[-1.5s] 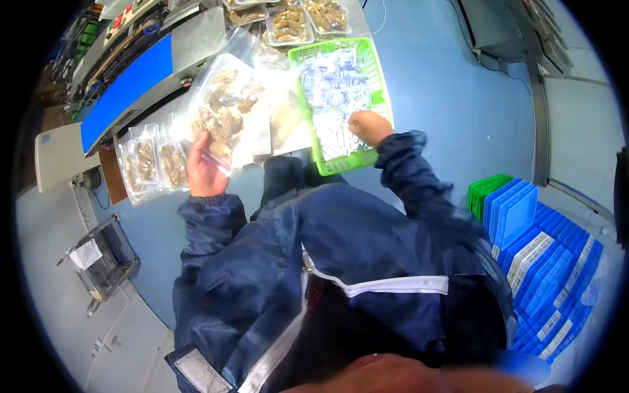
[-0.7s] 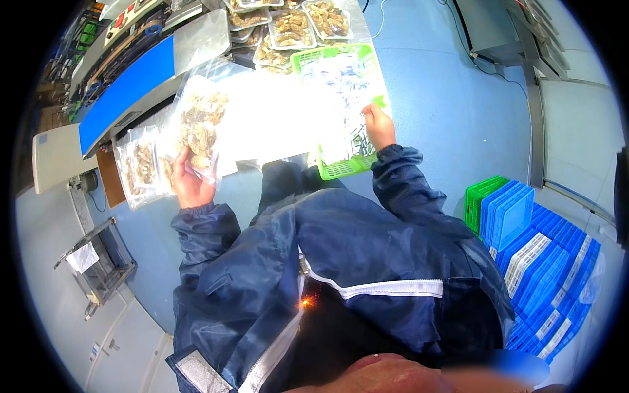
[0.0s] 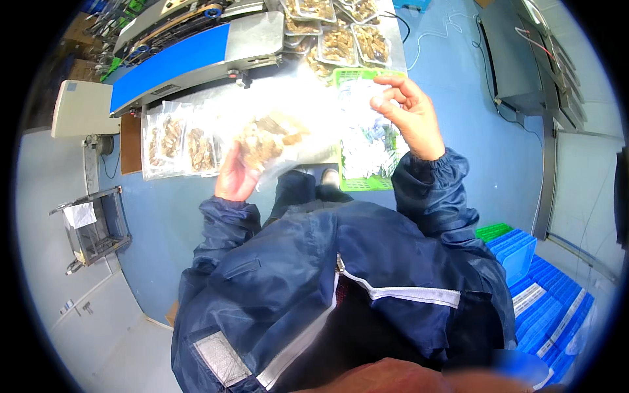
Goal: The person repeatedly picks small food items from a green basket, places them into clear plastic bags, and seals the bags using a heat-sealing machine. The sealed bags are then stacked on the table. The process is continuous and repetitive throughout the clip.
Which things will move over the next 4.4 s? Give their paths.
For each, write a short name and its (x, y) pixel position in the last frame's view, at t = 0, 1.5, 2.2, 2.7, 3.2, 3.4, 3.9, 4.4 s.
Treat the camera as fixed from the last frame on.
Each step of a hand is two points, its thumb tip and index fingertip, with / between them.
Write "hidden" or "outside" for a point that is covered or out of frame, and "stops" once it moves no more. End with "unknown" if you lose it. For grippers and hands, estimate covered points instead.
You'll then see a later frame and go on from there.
bagged tray of dried mushrooms: (270, 138) (222, 149) (182, 139) stops
clear tray of dried mushrooms: hidden (311, 3) (311, 3) (311, 3) (311, 3) (311, 3) outside (333, 23)
clear plastic bag: hidden hidden (276, 114) (262, 110) (213, 108) (224, 114) (237, 112) (258, 113)
left hand: (233, 143)/(251, 128) (207, 168)/(210, 157) (172, 172)/(155, 178) (259, 125)/(253, 123) (230, 129)/(230, 125) (226, 140)/(224, 134) (231, 137)/(231, 132) (253, 137)/(252, 133)
right hand: (376, 102)/(375, 85) (250, 123)/(245, 115) (303, 92)/(305, 92) (272, 128)/(281, 127) (275, 118)/(275, 116) (322, 25)/(319, 33) (343, 13)/(339, 17) (349, 43)/(351, 50)

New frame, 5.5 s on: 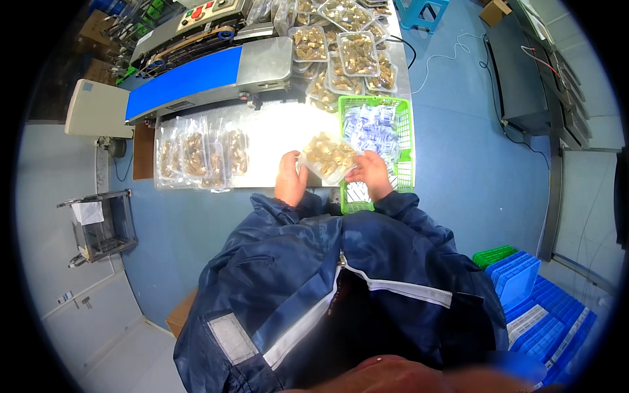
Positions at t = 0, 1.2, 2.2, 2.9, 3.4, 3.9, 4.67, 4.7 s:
clear tray of dried mushrooms: (327, 157) (299, 198) (282, 190) (284, 189) (290, 186) (285, 188) (170, 159) (172, 157)
clear plastic bag: (290, 138) (300, 198) (288, 185) (289, 185) (297, 183) (291, 188) (171, 153) (173, 152)
small white desiccant sachet: hidden hidden hidden (373, 171) (345, 154) hidden hidden hidden
left hand: (302, 165)/(297, 154) (269, 178)/(274, 172) (257, 173)/(267, 172) (257, 172)/(267, 169) (262, 172)/(278, 167) (259, 183)/(277, 170) (161, 169)/(159, 179) (163, 168)/(158, 180)
right hand: (358, 156)/(357, 159) (329, 197)/(329, 193) (375, 167)/(382, 162) (373, 180)/(373, 169) (347, 161)/(345, 151) (306, 175)/(297, 173) (308, 125)/(311, 115) (308, 122)/(312, 116)

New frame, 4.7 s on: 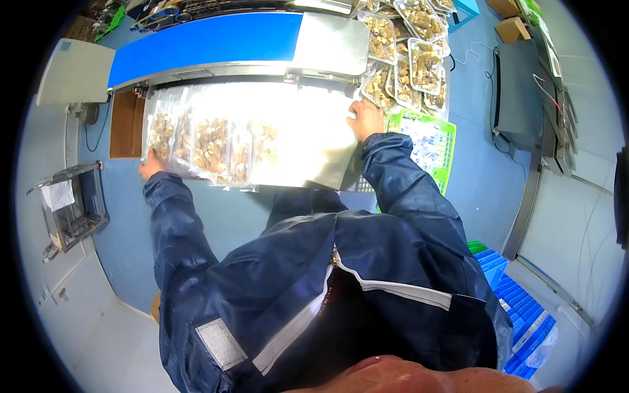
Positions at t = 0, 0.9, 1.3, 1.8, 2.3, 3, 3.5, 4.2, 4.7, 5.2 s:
clear tray of dried mushrooms: hidden hidden hidden outside outside (364, 192) (381, 183) (364, 186) (362, 165) (379, 218)
clear plastic bag: (319, 135) (347, 159) (296, 129) (293, 135) (295, 130) (325, 129) (340, 152) (354, 162) (352, 151) (364, 211)
left hand: (151, 148)/(143, 163) (337, 170)/(334, 163) (281, 165)/(279, 161) (278, 168)/(273, 169) (275, 159)/(272, 160) (315, 154)/(307, 143) (333, 175)/(331, 165) (346, 180)/(348, 167) (373, 196)/(378, 183) (340, 186)/(344, 181)
right hand: (348, 118)/(353, 112) (370, 177)/(376, 176) (379, 109)/(375, 109) outside (407, 3)/(409, 4) (393, 176)/(393, 178) (395, 185)/(392, 185) (375, 184)/(374, 185) (366, 177)/(367, 173) (399, 218)/(401, 211)

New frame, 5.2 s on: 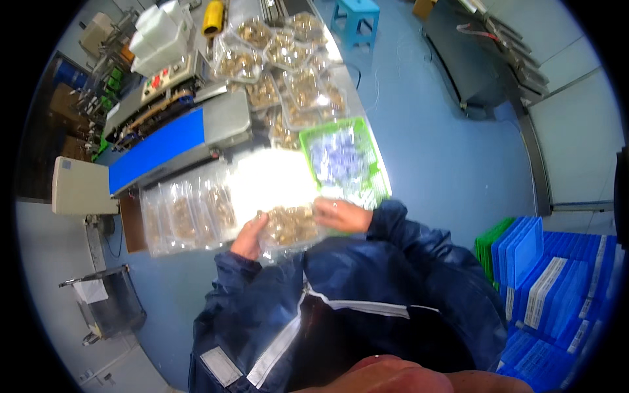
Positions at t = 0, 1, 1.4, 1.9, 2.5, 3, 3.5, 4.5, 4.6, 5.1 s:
clear tray of dried mushrooms: (290, 226) (263, 221) (261, 224) (258, 230) (254, 231) (231, 224) (225, 212) stops
clear plastic bag: (290, 228) (270, 218) (267, 219) (264, 225) (257, 229) (230, 221) (223, 206) stops
clear plastic bag: hidden hidden hidden hidden hidden (260, 183) (264, 187) (250, 177) (206, 176) (240, 184)
left hand: (264, 215)/(275, 212) (239, 227)/(244, 220) (237, 225)/(241, 217) (235, 230)/(241, 222) (237, 236)/(248, 222) (228, 237)/(229, 230) (232, 231)/(230, 229) (241, 187)/(241, 178) (225, 190)/(221, 189) (241, 196)/(239, 195)
right hand: (317, 221)/(322, 215) (336, 163)/(340, 163) (353, 205)/(351, 195) (348, 202)/(349, 196) (281, 204)/(277, 189) (271, 159)/(274, 156) (279, 158)/(281, 155) (268, 186)/(269, 181) (278, 194)/(277, 188) (324, 100)/(320, 106)

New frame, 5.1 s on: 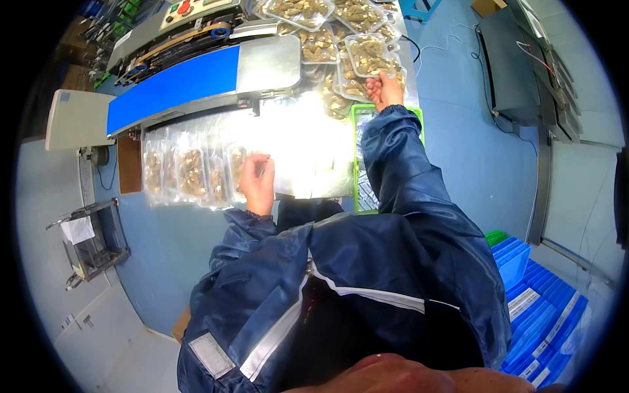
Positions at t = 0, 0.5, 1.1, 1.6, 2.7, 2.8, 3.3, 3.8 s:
clear tray of dried mushrooms: (371, 56) (323, 199) (354, 191) (337, 167) (283, 167) (282, 166) (276, 176) (311, 201)
clear plastic bag: (270, 147) (300, 144) (324, 155) (331, 158) (288, 163) (287, 162) (280, 172) (316, 197)
small white desiccant sachet: hidden hidden hidden hidden hidden (379, 185) (369, 146) (364, 167)
left hand: (270, 162)/(267, 160) (295, 157)/(287, 152) (326, 179)/(323, 173) (363, 197)/(364, 188) (252, 161)/(260, 153) (248, 165)/(254, 157) (246, 176)/(253, 167) (270, 188)/(284, 176)
right hand: (382, 72)/(375, 77) (366, 193)/(362, 204) (371, 193)/(368, 199) (355, 172)/(352, 174) (371, 195)/(374, 186) (374, 186)/(377, 177) (364, 147)/(370, 145) (361, 176)/(352, 162)

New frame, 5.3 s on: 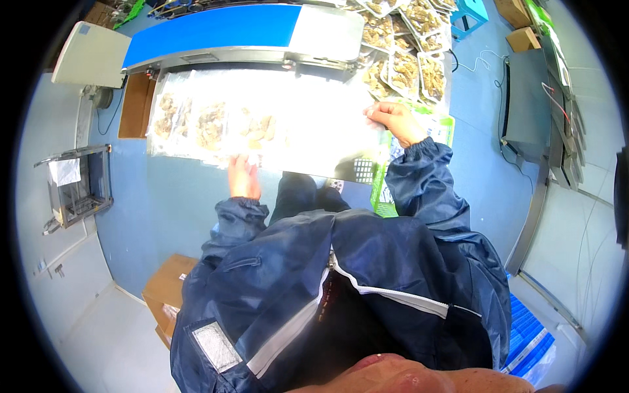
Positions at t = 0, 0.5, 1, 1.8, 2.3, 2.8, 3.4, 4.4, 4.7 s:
clear tray of dried mushrooms: (378, 4) (378, 4) (378, 4) (378, 54) (398, 165) (391, 173) (366, 154) (376, 144) (348, 142)
clear plastic bag: (334, 128) (348, 136) (301, 109) (319, 119) (358, 124) (368, 127) (355, 129) (384, 151) (361, 147)
left hand: (244, 157)/(239, 155) (334, 154)/(330, 141) (284, 127)/(278, 123) (308, 141)/(308, 132) (363, 145)/(366, 137) (377, 159)/(379, 150) (348, 150)/(340, 131) (359, 106)/(355, 99) (328, 122)/(321, 115)
right hand: (368, 113)/(368, 118) (364, 157)/(370, 160) (391, 71)/(384, 68) (416, 66)/(402, 63) (422, 190)/(416, 188) (398, 182)/(399, 185) (381, 167)/(382, 172) (426, 165)/(423, 159) (426, 155)/(418, 148)

